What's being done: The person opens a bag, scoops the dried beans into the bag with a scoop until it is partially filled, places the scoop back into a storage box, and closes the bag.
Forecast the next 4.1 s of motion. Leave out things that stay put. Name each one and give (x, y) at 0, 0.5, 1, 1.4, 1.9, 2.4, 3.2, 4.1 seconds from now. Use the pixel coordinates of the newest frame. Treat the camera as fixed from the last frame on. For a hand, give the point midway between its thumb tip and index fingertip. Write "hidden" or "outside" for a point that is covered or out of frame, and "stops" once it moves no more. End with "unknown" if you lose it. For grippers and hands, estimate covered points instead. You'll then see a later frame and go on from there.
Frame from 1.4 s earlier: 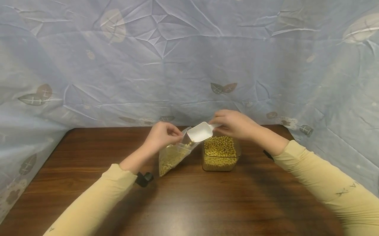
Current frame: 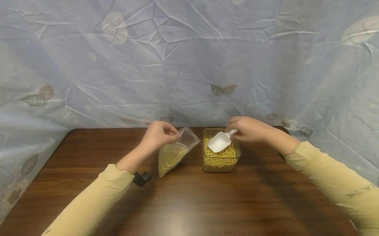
white plastic scoop: (220, 142) (217, 147) (215, 152) (214, 153) (214, 152) (216, 150) (218, 147) (223, 140)
right hand: (228, 135) (222, 142) (220, 149) (219, 150) (220, 149) (222, 147) (225, 144) (233, 138)

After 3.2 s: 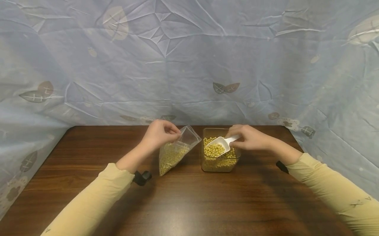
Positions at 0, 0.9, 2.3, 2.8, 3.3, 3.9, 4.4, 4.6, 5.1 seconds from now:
white plastic scoop: (219, 146) (225, 139) (201, 130) (206, 128) (219, 131) (221, 143) (217, 150) stops
right hand: (227, 143) (235, 137) (211, 125) (215, 124) (229, 125) (228, 137) (221, 146) stops

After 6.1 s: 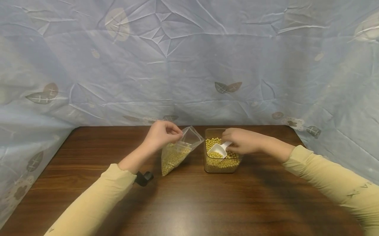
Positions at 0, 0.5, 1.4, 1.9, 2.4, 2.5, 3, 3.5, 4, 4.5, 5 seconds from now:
white plastic scoop: (219, 151) (220, 150) (222, 146) (223, 142) (227, 135) (225, 134) (207, 129) (202, 132) (201, 131) (208, 126) (221, 134)
left hand: (182, 135) (182, 136) (181, 136) (182, 135) (183, 136) (183, 136) (183, 136) (182, 136) (179, 134) (173, 131) (173, 130)
right hand: (223, 148) (225, 146) (229, 143) (232, 140) (236, 134) (234, 132) (218, 127) (212, 129) (214, 128) (220, 125) (231, 129)

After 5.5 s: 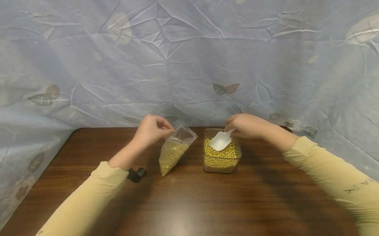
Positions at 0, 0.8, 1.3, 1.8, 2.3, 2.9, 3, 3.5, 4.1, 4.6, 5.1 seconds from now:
white plastic scoop: (221, 141) (217, 149) (216, 150) (216, 151) (217, 150) (219, 146) (219, 145) (221, 142) (225, 135) (205, 130) (199, 132)
right hand: (228, 135) (223, 147) (223, 152) (221, 151) (223, 150) (226, 145) (227, 145) (231, 142) (235, 135) (215, 129) (210, 129)

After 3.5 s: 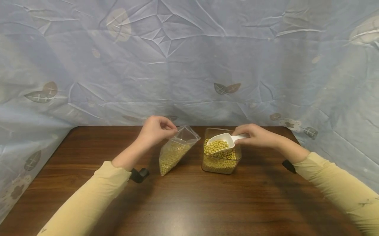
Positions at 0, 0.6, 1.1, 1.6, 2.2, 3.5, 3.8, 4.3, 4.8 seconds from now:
white plastic scoop: (221, 142) (225, 135) (205, 131) (199, 132) (206, 128) (219, 148) (217, 151) stops
right hand: (232, 142) (235, 135) (216, 129) (210, 129) (218, 126) (225, 144) (224, 150) (221, 149) (220, 150)

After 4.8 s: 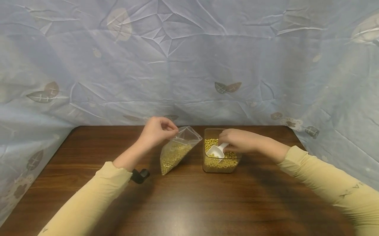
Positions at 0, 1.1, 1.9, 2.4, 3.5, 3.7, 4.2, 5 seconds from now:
white plastic scoop: (216, 151) (219, 145) (224, 138) (212, 126) (198, 126) (201, 126) (220, 129) (220, 147)
right hand: (221, 150) (227, 141) (234, 136) (223, 125) (210, 123) (212, 123) (229, 124) (226, 141)

